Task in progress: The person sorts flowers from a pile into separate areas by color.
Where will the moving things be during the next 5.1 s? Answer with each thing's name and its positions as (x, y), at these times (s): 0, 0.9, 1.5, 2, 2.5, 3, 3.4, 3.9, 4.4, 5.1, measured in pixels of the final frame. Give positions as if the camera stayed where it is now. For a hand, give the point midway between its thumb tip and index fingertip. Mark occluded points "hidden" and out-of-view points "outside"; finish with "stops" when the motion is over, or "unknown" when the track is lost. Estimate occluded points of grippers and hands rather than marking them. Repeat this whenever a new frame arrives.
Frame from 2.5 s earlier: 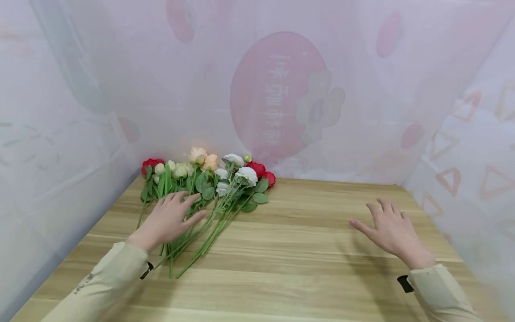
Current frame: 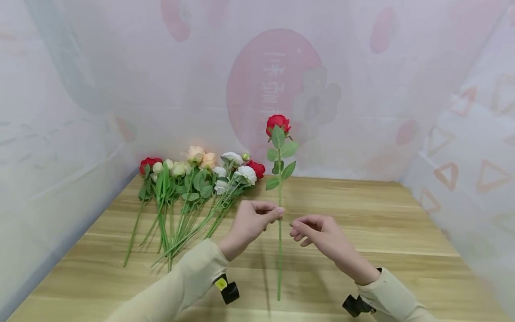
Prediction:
red rose: (280, 183) (293, 190) (332, 193) (375, 196) (402, 206) (414, 210) (415, 210) (414, 209) (411, 214) (411, 214)
left hand: (277, 211) (291, 222) (271, 221) (259, 219) (254, 219) (252, 220) (251, 221) (237, 222) (212, 221) (213, 223)
right hand: (284, 225) (286, 241) (327, 233) (372, 231) (401, 236) (419, 241) (427, 238) (413, 229) (352, 226) (314, 234)

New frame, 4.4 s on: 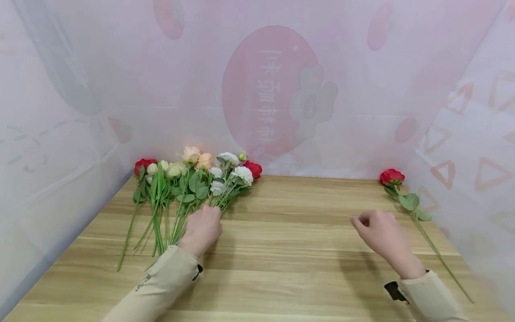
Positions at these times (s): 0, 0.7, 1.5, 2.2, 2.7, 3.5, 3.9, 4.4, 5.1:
red rose: (253, 171) (251, 173) (248, 191) (271, 175) (282, 181) (288, 184) (316, 186) (377, 176) (389, 195)
left hand: (208, 222) (209, 224) (225, 232) (266, 227) (277, 241) (280, 252) (256, 239) (241, 230) (235, 232)
right hand: (349, 226) (311, 234) (299, 230) (285, 214) (278, 213) (278, 221) (312, 218) (375, 204) (401, 218)

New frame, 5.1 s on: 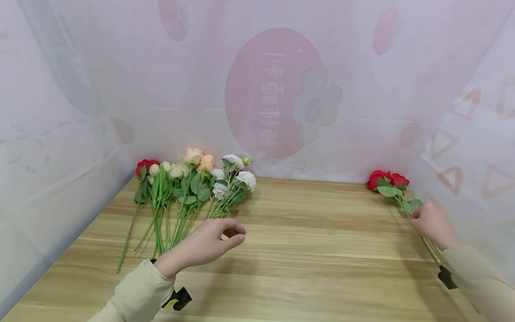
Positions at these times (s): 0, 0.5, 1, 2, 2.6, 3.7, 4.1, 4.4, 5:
red rose: hidden hidden hidden (233, 194) (234, 196) (234, 199) (241, 198) (244, 196) (253, 185)
white flower sprig with green bud: (234, 189) (234, 189) (234, 189) (234, 189) (234, 189) (234, 189) (235, 189) (236, 189) (244, 203)
left hand: (240, 235) (240, 241) (240, 246) (202, 228) (208, 228) (217, 227) (222, 219) (225, 213) (237, 209)
right hand: (407, 224) (407, 226) (406, 225) (337, 210) (321, 214) (315, 218) (314, 218) (313, 217) (310, 220)

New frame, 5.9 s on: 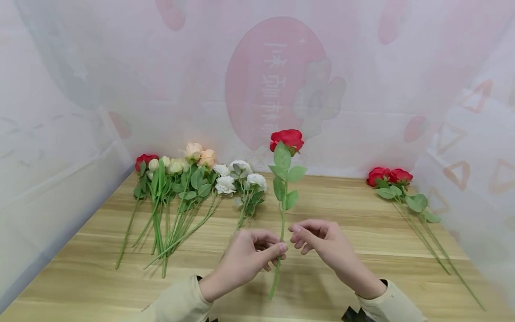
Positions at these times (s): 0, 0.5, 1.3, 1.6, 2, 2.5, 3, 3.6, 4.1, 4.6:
red rose: (284, 197) (292, 206) (295, 207) (301, 202) (354, 179) (416, 161) (415, 180) (405, 193) stops
left hand: (280, 247) (285, 260) (287, 266) (280, 263) (245, 249) (234, 244) (230, 248) (229, 253) (225, 245) (221, 232)
right hand: (285, 228) (283, 233) (280, 242) (291, 236) (349, 208) (409, 179) (420, 199) (415, 221) (407, 215) (343, 207)

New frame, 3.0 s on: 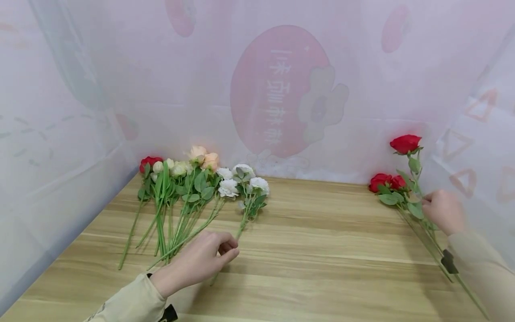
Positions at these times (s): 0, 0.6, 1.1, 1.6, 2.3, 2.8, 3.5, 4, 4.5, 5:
red rose: (417, 186) (407, 199) stops
white flower sprig with green bud: (249, 202) (249, 202) (249, 202) (249, 202) (249, 202) (249, 205) (255, 205) (275, 190) (278, 183) (292, 191)
left hand: (232, 250) (231, 255) (228, 248) (223, 235) (227, 250) (226, 248) (240, 245) (263, 244) (275, 243) (283, 258)
right hand: (422, 205) (417, 227) (409, 220) (345, 212) (313, 220) (308, 224) (309, 223) (307, 221) (293, 230) (288, 231)

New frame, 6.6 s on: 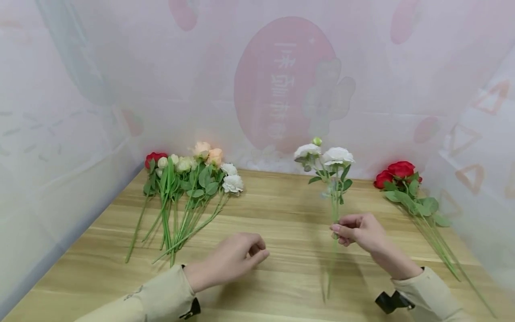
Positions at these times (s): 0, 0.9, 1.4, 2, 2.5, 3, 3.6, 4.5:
white flower sprig with green bud: (335, 195) (369, 201) stops
left hand: (262, 252) (231, 243) (225, 239) (221, 228) (199, 214) (194, 222) (192, 225) (207, 226)
right hand: (324, 228) (371, 227) (376, 225) (340, 206) (316, 215) (311, 216) stops

